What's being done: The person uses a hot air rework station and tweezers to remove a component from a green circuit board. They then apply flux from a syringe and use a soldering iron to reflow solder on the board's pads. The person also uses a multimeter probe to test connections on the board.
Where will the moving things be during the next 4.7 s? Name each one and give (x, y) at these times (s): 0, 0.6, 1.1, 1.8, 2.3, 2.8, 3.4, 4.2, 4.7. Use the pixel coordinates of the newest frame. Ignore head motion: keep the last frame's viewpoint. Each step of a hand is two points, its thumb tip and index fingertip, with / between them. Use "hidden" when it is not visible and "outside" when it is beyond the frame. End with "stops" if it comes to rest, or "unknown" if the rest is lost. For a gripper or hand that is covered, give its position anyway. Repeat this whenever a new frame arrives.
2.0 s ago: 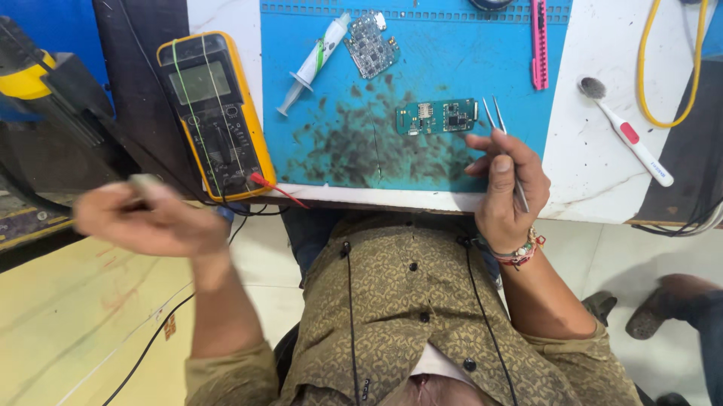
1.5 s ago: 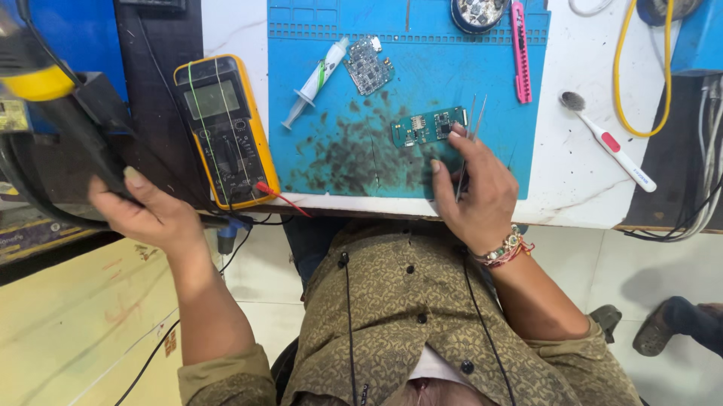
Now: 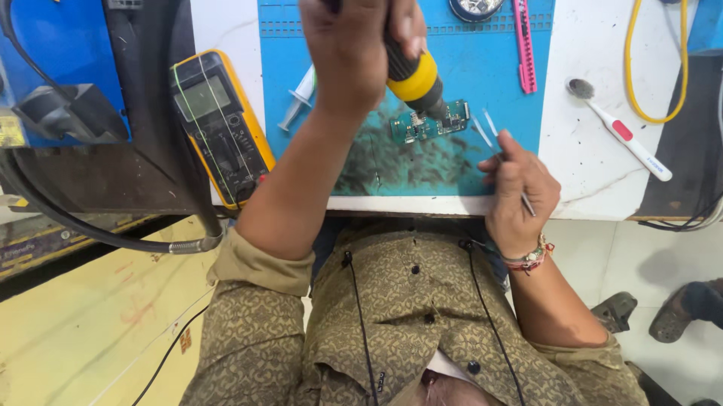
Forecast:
black and yellow hot air gun: (398, 54) (379, 60) (384, 60) (384, 64) stops
metal tweezers: (507, 164) (473, 90) (492, 152) (471, 160) (469, 158) (472, 158) (469, 160) (466, 164) (464, 163)
left hand: outside/(387, 12) outside/(376, 29) outside/(387, 29) outside/(389, 28) outside/(390, 32) stops
right hand: (511, 163)/(504, 134) (447, 114)/(458, 91) (477, 145)/(481, 126) (458, 152)/(462, 140) (457, 152)/(460, 139) (460, 152)/(462, 140) (456, 153)/(460, 143) (453, 158)/(460, 150) (452, 158)/(457, 150)

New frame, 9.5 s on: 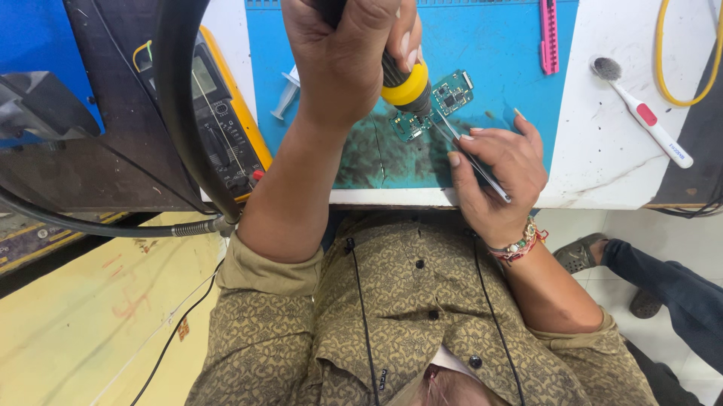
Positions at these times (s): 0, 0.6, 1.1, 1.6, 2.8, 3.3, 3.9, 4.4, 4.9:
black and yellow hot air gun: (389, 61) (387, 59) (381, 59) outside (22, 109) stops
metal tweezers: (472, 159) (472, 159) (474, 160) (483, 150) (510, 59) (510, 42) stops
green circuit board: (434, 105) (434, 105) (434, 105) (434, 105) (434, 105) (434, 105) (436, 103) (435, 91) (436, 87)
green-handled soldering iron: hidden hidden hidden hidden hidden hidden (623, 148) (507, 165) (505, 163)
left hand: outside/(398, 20) outside/(391, 20) outside/(374, 21) outside (422, 152)/(392, 112) (424, 167)/(411, 147) (435, 153)/(419, 117) stops
right hand: (459, 154)/(467, 144) (458, 153)/(465, 146) (462, 153)/(469, 147) (472, 144)/(482, 137) (470, 109)/(507, 47) unknown

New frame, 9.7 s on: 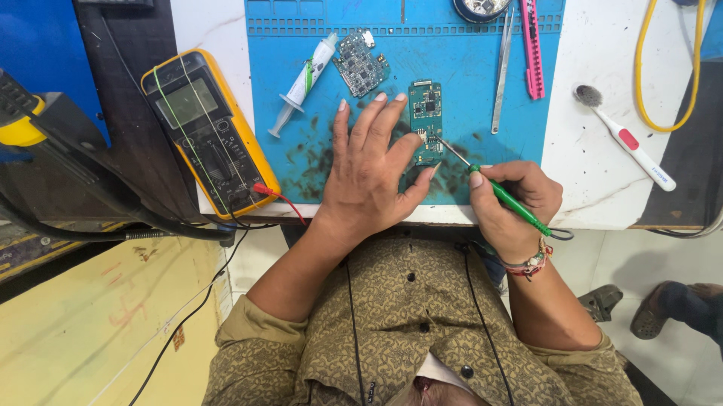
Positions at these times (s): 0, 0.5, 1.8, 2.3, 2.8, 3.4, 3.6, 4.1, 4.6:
green-handled soldering iron: (497, 188) (495, 187) (508, 186) (481, 206) stops
right hand: (479, 172)/(489, 171) (478, 173)/(488, 172) (497, 171)/(505, 168) (469, 191)/(479, 188) (466, 192)/(475, 190) (463, 192)/(471, 190) (462, 192)/(471, 191) stops

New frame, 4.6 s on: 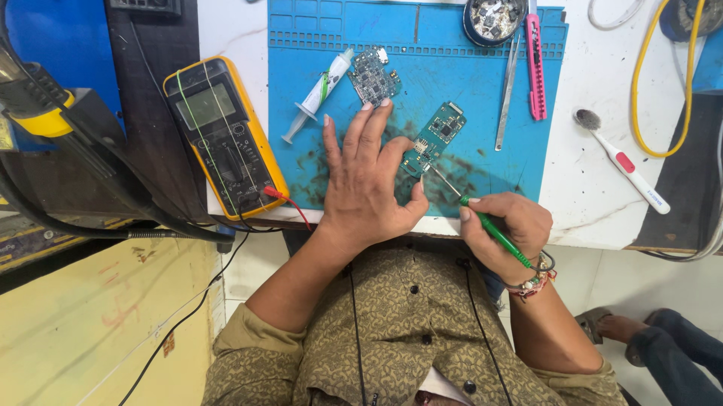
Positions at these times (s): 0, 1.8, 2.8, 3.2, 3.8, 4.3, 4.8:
metal tweezers: (506, 94) (506, 94) (563, 138) (534, 167) (484, 164) (487, 160) (488, 194)
green circuit board: (434, 139) (441, 126) stops
white flux syringe: (317, 95) (317, 95) (367, 130) (378, 140) (380, 141) (381, 140) (326, 97)
left hand: (417, 185)/(405, 143) (379, 142)/(362, 110) (374, 141)/(367, 113) (383, 149)/(378, 122) (385, 149)/(380, 122) (386, 149)/(381, 122) (362, 137)/(352, 107)
right hand: (465, 208)/(475, 204) outside (536, 164)/(550, 130) (512, 163)/(518, 137) (475, 165)/(477, 139) (480, 162)/(486, 138) (477, 189)/(477, 173)

